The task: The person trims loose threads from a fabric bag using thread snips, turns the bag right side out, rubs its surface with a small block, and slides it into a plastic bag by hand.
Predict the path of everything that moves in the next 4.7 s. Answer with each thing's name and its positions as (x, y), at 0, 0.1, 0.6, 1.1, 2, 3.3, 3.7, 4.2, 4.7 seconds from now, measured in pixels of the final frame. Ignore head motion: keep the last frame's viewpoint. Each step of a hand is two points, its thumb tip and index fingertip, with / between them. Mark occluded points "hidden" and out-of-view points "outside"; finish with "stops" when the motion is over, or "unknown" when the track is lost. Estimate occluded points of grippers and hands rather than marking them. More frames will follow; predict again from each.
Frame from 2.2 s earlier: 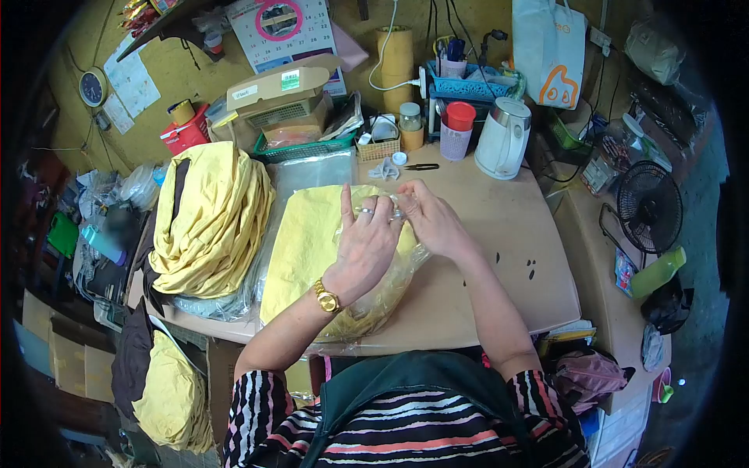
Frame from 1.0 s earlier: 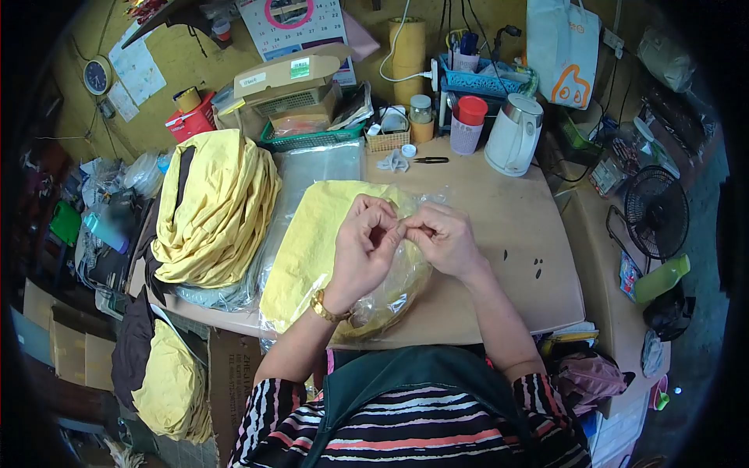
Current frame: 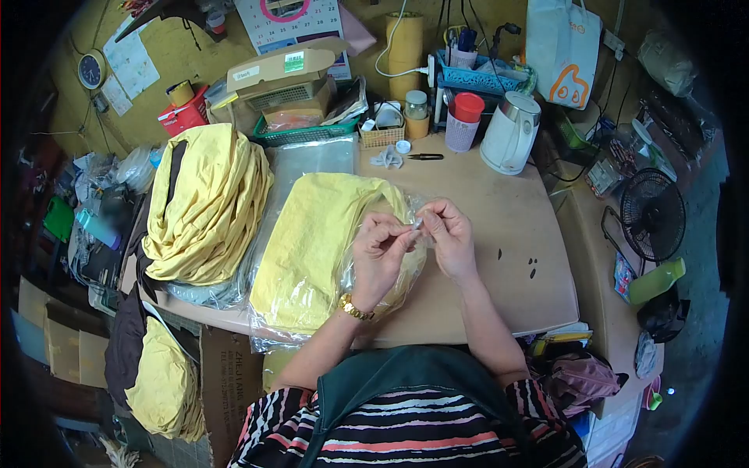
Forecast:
folded yellow fabric bag: (325, 246) (324, 244) (322, 246) (321, 248) (327, 249) (457, 244) (453, 247) hidden hidden
clear plastic bag: (345, 260) (341, 258) (348, 252) (345, 254) (346, 256) (419, 240) (408, 241) (395, 243) (393, 246)
left hand: (416, 235)/(416, 226) (405, 227)/(403, 225) (415, 241)/(413, 236) (413, 251)/(411, 236) (409, 246)/(407, 234) (332, 209)/(327, 209) (235, 209)/(239, 225) (325, 266)/(327, 267) (341, 256)/(340, 257)
right hand: (423, 214)/(421, 213) (420, 222)/(418, 217) (423, 232)/(426, 231) (429, 239)/(430, 237) (444, 218)/(446, 225) (446, 215)/(459, 192) (446, 218)/(459, 195) unknown

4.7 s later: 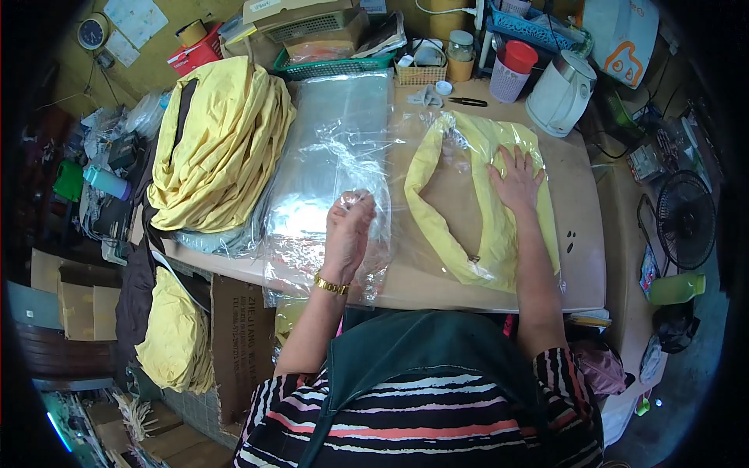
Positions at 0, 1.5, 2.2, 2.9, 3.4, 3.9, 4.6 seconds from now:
folded yellow fabric bag: hidden (490, 209) (367, 183) (297, 326) (280, 333) stops
clear plastic bag: (445, 201) (446, 207) (306, 233) (282, 352) (272, 353) (275, 340) (275, 340)
yellow fabric bag with brown lining: hidden hidden hidden hidden hidden (181, 152) (175, 113)
left hand: (372, 204)/(371, 205) (370, 175)/(356, 151) (220, 287)/(214, 267) (280, 389)/(274, 387) (288, 370)/(275, 379) (179, 246)/(172, 239) (202, 125)/(206, 122)

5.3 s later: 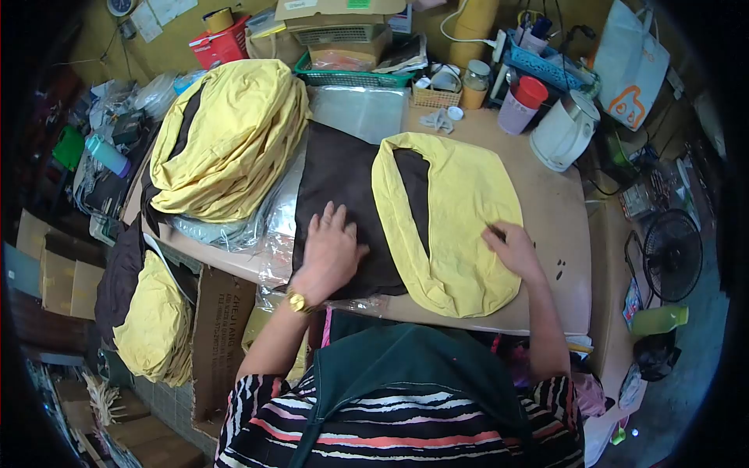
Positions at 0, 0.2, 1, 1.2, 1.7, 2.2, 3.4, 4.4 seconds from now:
black thread snips: (496, 232) (437, 228) (579, 234) (564, 254) (606, 219) hidden (457, 180) (414, 194)
yellow fabric bag with brown lining: (410, 220) (415, 219) (455, 217) (448, 235) (472, 239) (415, 221) (441, 230) (430, 232)
left hand: (358, 247)/(350, 222) (407, 263)/(405, 224) (332, 233)/(346, 232) (327, 254)/(348, 256) (296, 189)/(314, 188) (299, 174)/(290, 162) (452, 331)/(465, 300) outside/(103, 460)
right hand: (483, 237)/(490, 234) (427, 231)/(444, 208) (560, 239)/(560, 236) (547, 265)/(547, 261) (595, 206)/(590, 211) (460, 219)/(468, 212) (445, 181)/(441, 172) (406, 203)/(408, 195)

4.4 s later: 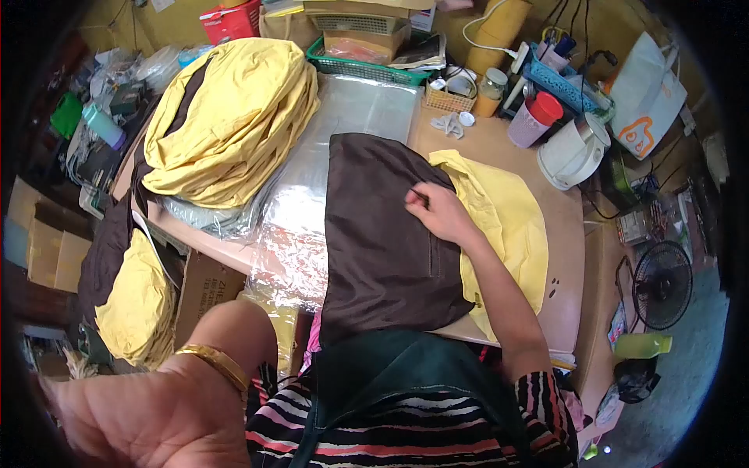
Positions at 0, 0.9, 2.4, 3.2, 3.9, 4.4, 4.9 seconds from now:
black thread snips: (421, 199) (458, 188) (419, 170) (484, 168) (514, 168) (536, 155) (526, 149)
yellow fabric bag with brown lining: (433, 240) (428, 249) (449, 272) (448, 250) (476, 253) (477, 241) (471, 248)
right hand: (412, 207)/(414, 200) (429, 185)/(438, 183) (430, 183)/(434, 162) (432, 216)/(433, 207) (495, 163)/(484, 167) (518, 142)/(509, 144) (505, 138)/(494, 149)

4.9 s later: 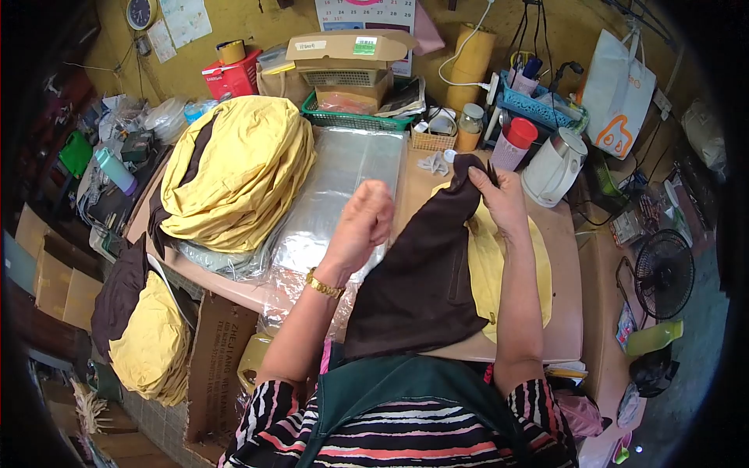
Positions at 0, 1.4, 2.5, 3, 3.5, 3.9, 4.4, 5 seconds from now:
black thread snips: (491, 174) (440, 224) (499, 181) (511, 182) (478, 226) (460, 248) (443, 251) (410, 256)
yellow fabric bag with brown lining: (454, 269) (451, 287) (460, 271) (449, 268) (448, 261) (474, 263) (469, 264) (469, 252)
left hand: (376, 195)/(386, 198) (377, 216)/(382, 228) (378, 215)/(369, 208) (350, 210)/(352, 231) (386, 231)/(376, 239) (328, 229)/(328, 245) (387, 273)/(374, 279) (371, 259)/(376, 266)
right hand: (471, 168)/(464, 180) (422, 230)/(442, 206) (475, 164)/(494, 184) (486, 164)/(503, 184) (464, 191)/(474, 190) (458, 250)/(463, 230) (447, 196)/(449, 193) (414, 267)/(416, 246)

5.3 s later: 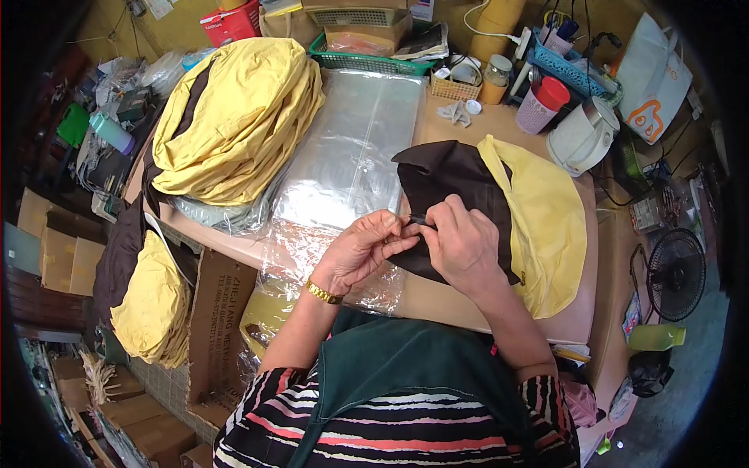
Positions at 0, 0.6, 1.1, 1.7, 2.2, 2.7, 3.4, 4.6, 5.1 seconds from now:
black thread snips: (421, 220) (474, 205) (438, 213) (422, 222) (421, 204) (442, 192) (462, 181) hidden (448, 219)
left hand: (389, 219)/(396, 227) (392, 234)/(385, 242) (383, 216)/(388, 222) (391, 219)/(396, 228) (401, 221)/(407, 234) (410, 203)/(388, 189) (421, 205)/(407, 201) (416, 207)/(418, 217) (412, 204)/(418, 215)
right hand: (430, 229)/(436, 224) (464, 206)/(476, 194) (439, 222)/(446, 204) (427, 232)/(442, 226) (427, 218)/(436, 206) (446, 188)/(460, 182) (452, 178)/(458, 170) (451, 207)/(459, 209) (450, 229)/(456, 208)

